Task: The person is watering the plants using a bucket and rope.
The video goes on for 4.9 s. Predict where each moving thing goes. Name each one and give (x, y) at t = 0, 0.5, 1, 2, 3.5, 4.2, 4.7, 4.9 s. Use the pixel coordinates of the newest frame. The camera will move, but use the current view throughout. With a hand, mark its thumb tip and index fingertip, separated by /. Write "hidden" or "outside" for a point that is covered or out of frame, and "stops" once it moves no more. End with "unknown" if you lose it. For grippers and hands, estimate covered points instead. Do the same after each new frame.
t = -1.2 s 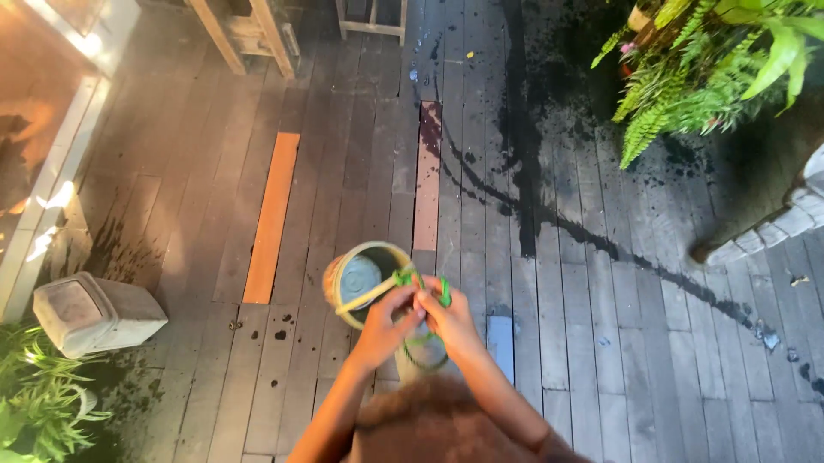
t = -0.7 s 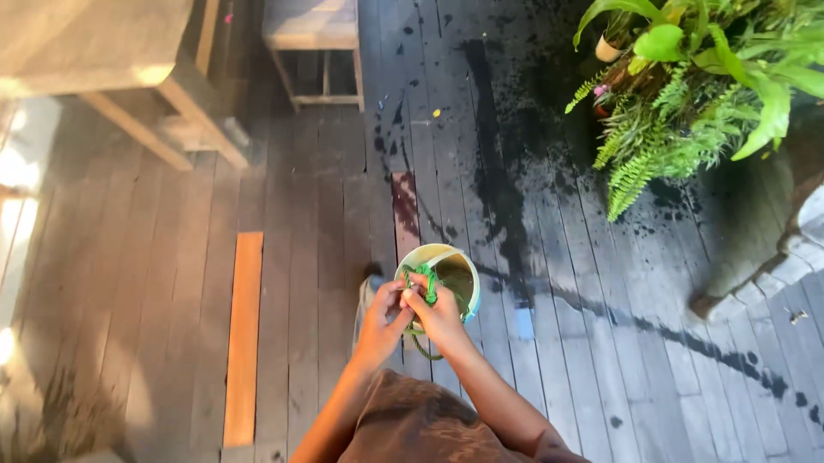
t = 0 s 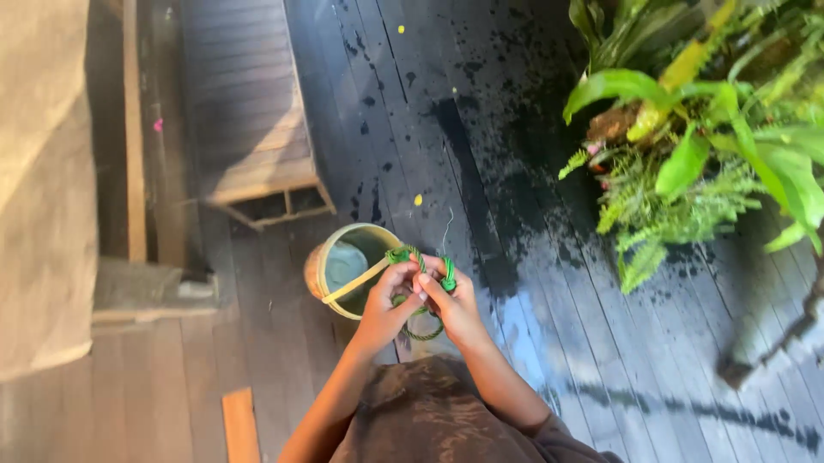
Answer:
pale green plastic bucket: (357, 270) (470, 41) outside outside outside outside outside outside
green rope: (422, 275) (447, 50) outside outside outside outside outside outside
left hand: (425, 293)/(419, 267) (437, 70)/(436, 55) outside outside outside outside outside outside
right hand: (423, 276)/(415, 259) (438, 47)/(433, 38) outside outside outside outside outside outside

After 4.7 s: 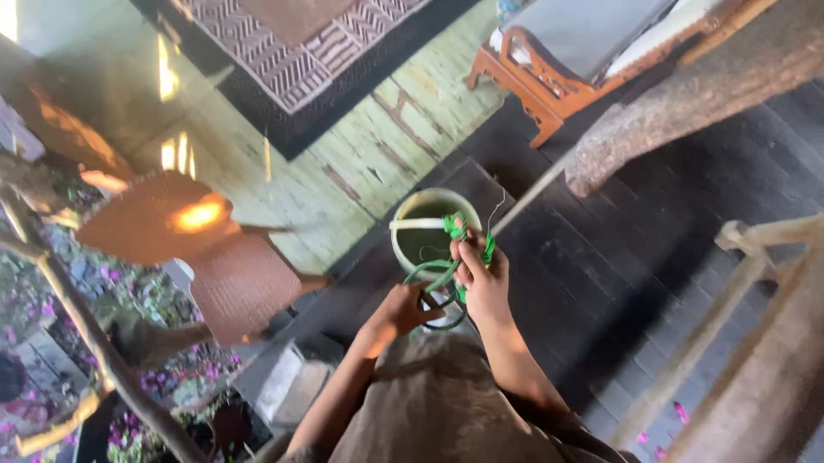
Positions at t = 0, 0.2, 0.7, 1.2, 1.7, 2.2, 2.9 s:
pale green plastic bucket: (434, 231) (419, 204) (399, 47) outside outside outside outside
green rope: (451, 266) (436, 216) (406, 73) outside outside outside outside
left hand: (441, 315)/(437, 297) (429, 258)/(422, 241) (404, 110)/(403, 95) outside outside outside outside
right hand: (463, 245)/(459, 223) (445, 190)/(441, 172) (405, 53)/(398, 44) outside outside outside outside

